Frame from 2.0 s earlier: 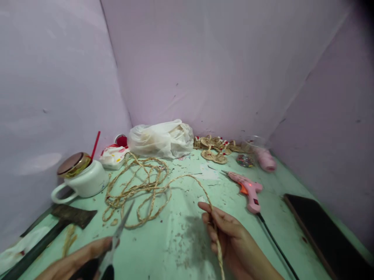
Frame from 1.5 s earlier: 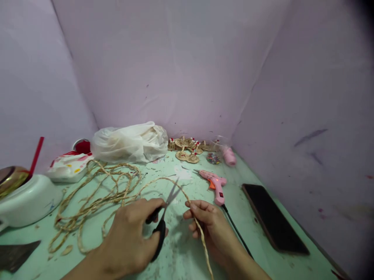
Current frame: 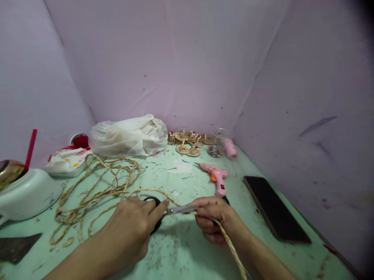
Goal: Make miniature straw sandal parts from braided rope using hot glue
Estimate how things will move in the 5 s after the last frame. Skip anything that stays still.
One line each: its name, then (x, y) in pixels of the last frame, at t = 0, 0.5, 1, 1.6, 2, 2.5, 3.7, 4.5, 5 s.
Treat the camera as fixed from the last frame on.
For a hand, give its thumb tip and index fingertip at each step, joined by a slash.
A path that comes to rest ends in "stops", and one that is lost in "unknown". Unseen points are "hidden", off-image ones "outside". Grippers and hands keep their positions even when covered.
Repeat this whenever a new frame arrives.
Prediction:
black-handled scissors: (168, 212) (156, 203) (149, 190) (145, 187) (147, 188) (157, 197) (173, 212) (132, 181) (134, 176)
braided straw rope: (193, 212) (171, 219) (162, 225) (163, 220) (163, 220) (173, 211) (182, 189) (178, 179) (173, 179)
left hand: (143, 225)/(168, 204) (169, 204)/(163, 195) (164, 200)/(155, 186) (158, 196)/(149, 182) (160, 196)/(151, 184) (168, 200)/(162, 195) (157, 233)/(172, 205) (147, 184)/(140, 174) (138, 189)/(139, 176)
right hand: (196, 215)/(187, 211) (175, 220)/(165, 224) (170, 238)/(159, 232) (170, 240)/(169, 240) (172, 238)/(166, 232) (180, 215)/(177, 217) (196, 199)/(190, 198) (201, 195)/(200, 195) (208, 191)/(213, 196)

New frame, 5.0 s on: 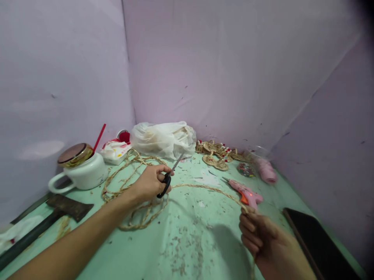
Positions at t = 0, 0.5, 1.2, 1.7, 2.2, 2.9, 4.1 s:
black-handled scissors: (169, 176) (184, 197) (201, 225) (198, 217) (198, 215) (165, 182) (165, 169)
braided straw rope: (207, 188) (195, 220) (214, 203) (212, 204) (213, 204) (182, 217) (180, 221)
left hand: (173, 189)/(173, 177) (182, 221)/(191, 200) (187, 240)/(198, 221) (185, 224)/(198, 204) (185, 221)/(199, 207) (171, 180)/(166, 177) (168, 183)/(170, 173)
right hand: (247, 212)/(252, 219) (219, 225)/(210, 214) (227, 215)/(222, 211) (231, 219)/(234, 226) (228, 218)/(230, 219) (200, 234)/(196, 244) (204, 260)/(201, 272)

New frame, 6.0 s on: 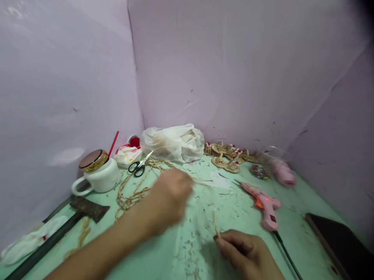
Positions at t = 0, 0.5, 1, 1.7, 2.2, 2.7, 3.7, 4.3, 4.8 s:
braided straw rope: (214, 218) (217, 240) (214, 235) (215, 225) (218, 238) (215, 245) (214, 237) (208, 229) (198, 210)
left hand: (180, 197)/(186, 192) (214, 252)/(202, 255) (201, 236)/(205, 243) (205, 225)/(200, 232) (209, 240)/(201, 252) (214, 251)/(205, 259) (204, 240)/(198, 249) (207, 216)/(204, 225) (174, 197)/(168, 204)
right hand: (216, 235)/(219, 254) (224, 234)/(218, 245) (221, 237)/(224, 259) (226, 228)/(225, 242) (230, 233)/(223, 237) (220, 245)/(213, 251) (222, 240)/(221, 254) (225, 235)/(228, 251) (227, 236)/(226, 252)

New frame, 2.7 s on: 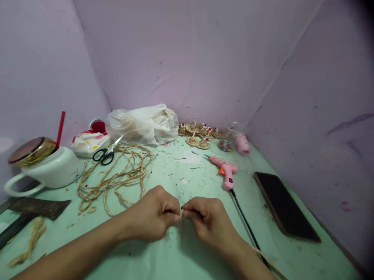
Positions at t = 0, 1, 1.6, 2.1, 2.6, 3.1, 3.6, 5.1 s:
braided straw rope: (181, 212) (179, 206) (175, 200) (167, 186) (174, 182) (177, 201) (190, 216) (197, 207)
left hand: (178, 217)/(171, 226) (170, 210)/(164, 219) (173, 189)/(171, 198) (143, 179)/(136, 187) (132, 157)/(137, 166) (155, 191)/(151, 202) (175, 205)/(176, 207) (189, 206)/(190, 214)
right hand: (185, 211)/(180, 217) (186, 207)/(186, 217) (189, 201)/(192, 214) (192, 202)/(191, 215) (199, 202)/(197, 212) (206, 206)/(200, 211) (201, 205)/(197, 210) (209, 202)/(199, 207)

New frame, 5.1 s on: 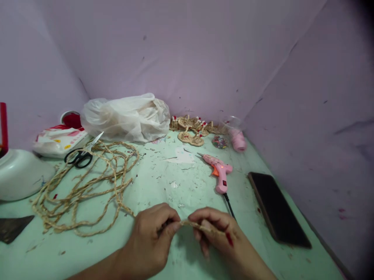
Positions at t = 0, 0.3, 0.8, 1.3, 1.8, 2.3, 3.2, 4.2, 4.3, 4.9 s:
braided straw rope: (186, 222) (194, 217) (194, 217) (191, 216) (192, 213) (192, 213) (141, 143) (93, 243) (97, 235) (104, 236)
pair of miniature straw sandals: (191, 138) (191, 138) (191, 138) (191, 138) (191, 138) (191, 138) (181, 130) (176, 214) (179, 212) (178, 212)
left hand: (177, 221)/(178, 230) (189, 218)/(187, 226) (188, 214)/(184, 227) (181, 215)/(182, 226) (181, 209)/(182, 220) (182, 213)/(184, 222) (126, 149)/(132, 156) (151, 221)/(159, 224) (156, 218)/(164, 220) (160, 216)/(166, 222)
right hand: (200, 221)/(189, 222) (199, 216)/(197, 225) (202, 219)/(196, 214) (203, 217)/(197, 216) (203, 215)/(198, 214) (204, 214)/(199, 213) (187, 126)/(189, 126) (193, 204)/(193, 206) (193, 204)/(193, 205) (192, 205)/(188, 201)

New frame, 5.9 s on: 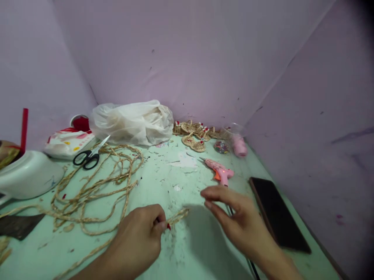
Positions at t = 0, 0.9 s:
right hand: (207, 199)/(200, 193) (194, 221)/(193, 219)

